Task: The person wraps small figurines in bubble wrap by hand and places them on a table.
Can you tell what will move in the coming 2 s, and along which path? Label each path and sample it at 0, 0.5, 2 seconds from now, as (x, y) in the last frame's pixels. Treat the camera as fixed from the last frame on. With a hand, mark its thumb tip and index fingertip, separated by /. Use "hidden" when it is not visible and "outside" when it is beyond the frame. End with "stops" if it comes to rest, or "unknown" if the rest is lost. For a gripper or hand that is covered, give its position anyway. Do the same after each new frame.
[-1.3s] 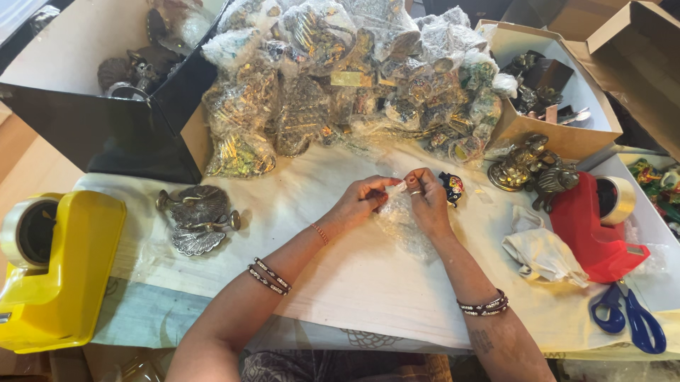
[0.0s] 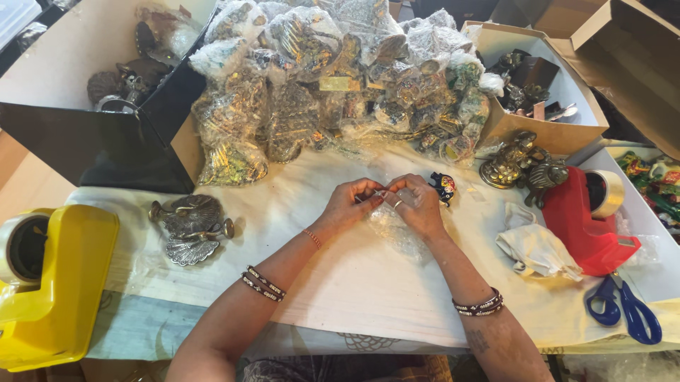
clear bubble wrap piece: (395, 225) (396, 224) (397, 178)
left hand: (383, 199)/(385, 194) (385, 197)/(384, 200) (382, 214)/(400, 200)
right hand: (386, 197)/(391, 193) (398, 180)/(398, 184) (432, 175)/(418, 168)

